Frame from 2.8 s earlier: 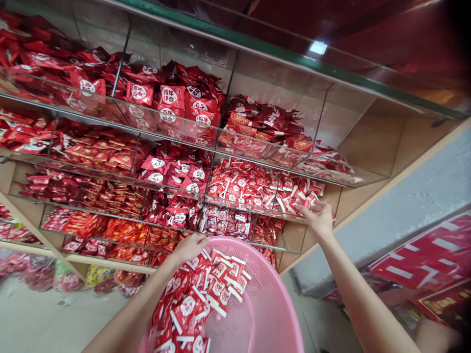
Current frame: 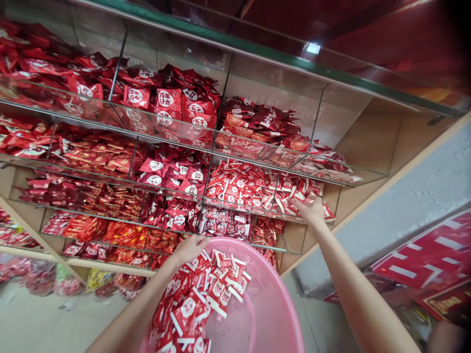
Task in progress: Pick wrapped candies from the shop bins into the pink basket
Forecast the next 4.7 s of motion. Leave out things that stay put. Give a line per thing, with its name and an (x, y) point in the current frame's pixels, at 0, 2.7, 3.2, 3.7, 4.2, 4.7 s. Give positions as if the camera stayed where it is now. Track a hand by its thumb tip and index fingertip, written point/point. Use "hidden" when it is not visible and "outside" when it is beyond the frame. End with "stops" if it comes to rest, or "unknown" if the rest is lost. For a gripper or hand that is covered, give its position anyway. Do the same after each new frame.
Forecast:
pink plastic basket: (224, 304) (230, 303) (236, 298) (233, 291) stops
left hand: (210, 239)/(208, 247) (213, 243)/(205, 255) (241, 249)/(235, 252) (233, 244)/(230, 250) stops

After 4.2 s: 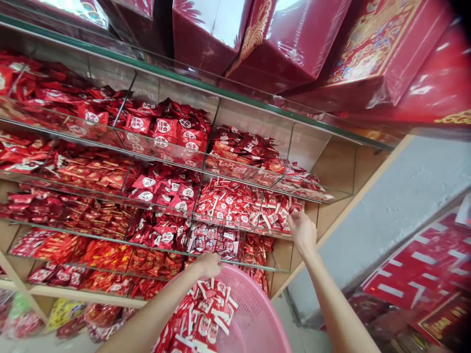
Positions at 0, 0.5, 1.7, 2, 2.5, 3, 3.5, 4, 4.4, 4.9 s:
pink plastic basket: (221, 318) (221, 318) (216, 340) (216, 339) (216, 329) (219, 325) (217, 328) (218, 330) (215, 331) (215, 333)
red candy with white ends: (294, 209) (295, 207) (242, 321) (238, 318) stops
red candy with white ends: hidden hidden hidden hidden hidden (305, 224) (307, 223) (308, 220) (242, 287) (235, 300)
right hand: (288, 216)/(290, 217) (293, 210)/(292, 212) (245, 301)/(246, 310) (238, 295)/(236, 301) (241, 278)/(241, 284) (304, 221)/(307, 214) (307, 227)/(306, 222) (303, 222)/(306, 211) (239, 294)/(236, 282) (238, 295)/(234, 288)

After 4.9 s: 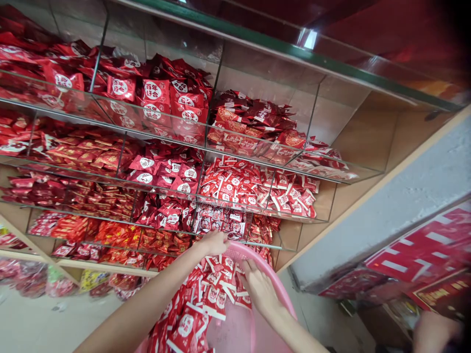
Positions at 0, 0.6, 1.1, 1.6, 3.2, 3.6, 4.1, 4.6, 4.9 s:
red candy with white ends: hidden hidden (299, 196) (295, 194) (243, 260) (233, 296) (233, 300) (232, 304) (231, 306)
right hand: (244, 274)/(240, 266) (283, 231)/(281, 226) (296, 200)/(294, 187) (290, 198)/(294, 183) (238, 262)/(244, 257) (224, 306)/(233, 293) (230, 299)/(235, 289) unknown

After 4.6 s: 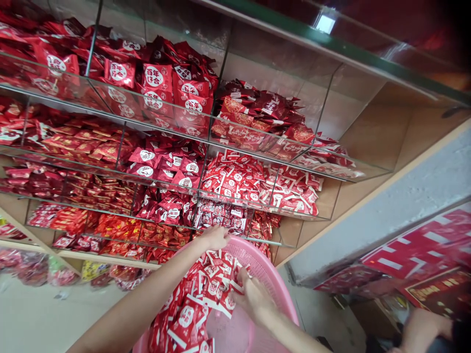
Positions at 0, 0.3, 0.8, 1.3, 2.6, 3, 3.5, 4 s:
red candy with white ends: hidden hidden (292, 201) (298, 200) (242, 267) stops

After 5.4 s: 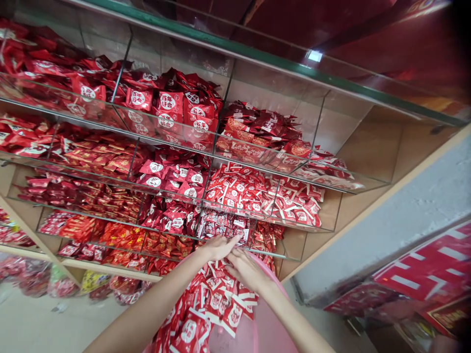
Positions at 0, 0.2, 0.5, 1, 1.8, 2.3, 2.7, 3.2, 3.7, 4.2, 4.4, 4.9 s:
red candy with white ends: hidden hidden hidden (283, 205) (262, 259) (247, 279) (244, 284) hidden hidden hidden hidden hidden
red candy with white ends: hidden hidden hidden hidden hidden hidden hidden hidden (281, 203) (293, 204) (310, 206) (240, 304)
left hand: (240, 236)/(232, 255) (240, 238)/(230, 255) (239, 238)/(229, 253) (240, 238)/(229, 254) (240, 255)/(230, 251) stops
right hand: (228, 268)/(221, 259) (233, 264)/(225, 254) (263, 231)/(258, 227) (277, 192)/(282, 196) (275, 259)/(275, 265) (249, 271)/(255, 281) (242, 278)/(251, 287) (283, 218)/(289, 228) (279, 207)/(281, 210) (293, 204)/(293, 207) (306, 209)/(309, 213) (246, 293)/(255, 295)

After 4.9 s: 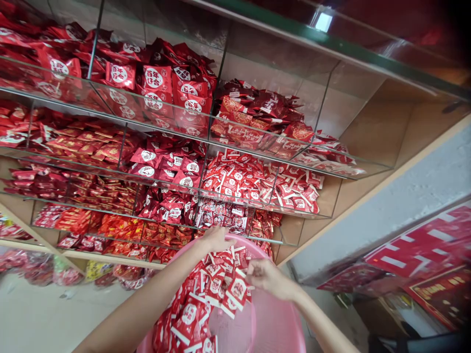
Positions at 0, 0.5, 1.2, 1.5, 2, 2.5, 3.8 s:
pink plastic basket: (222, 302) (222, 302) (224, 297) (226, 289) (224, 279) (225, 283) (223, 300)
red candy with white ends: hidden hidden hidden hidden (295, 183) (307, 184) (235, 261)
right hand: (244, 278)/(253, 279) (241, 276)/(239, 280) (265, 231)/(267, 241) (303, 194)/(303, 190) (292, 180)/(289, 183) (306, 178)/(305, 182) (235, 261)/(235, 263)

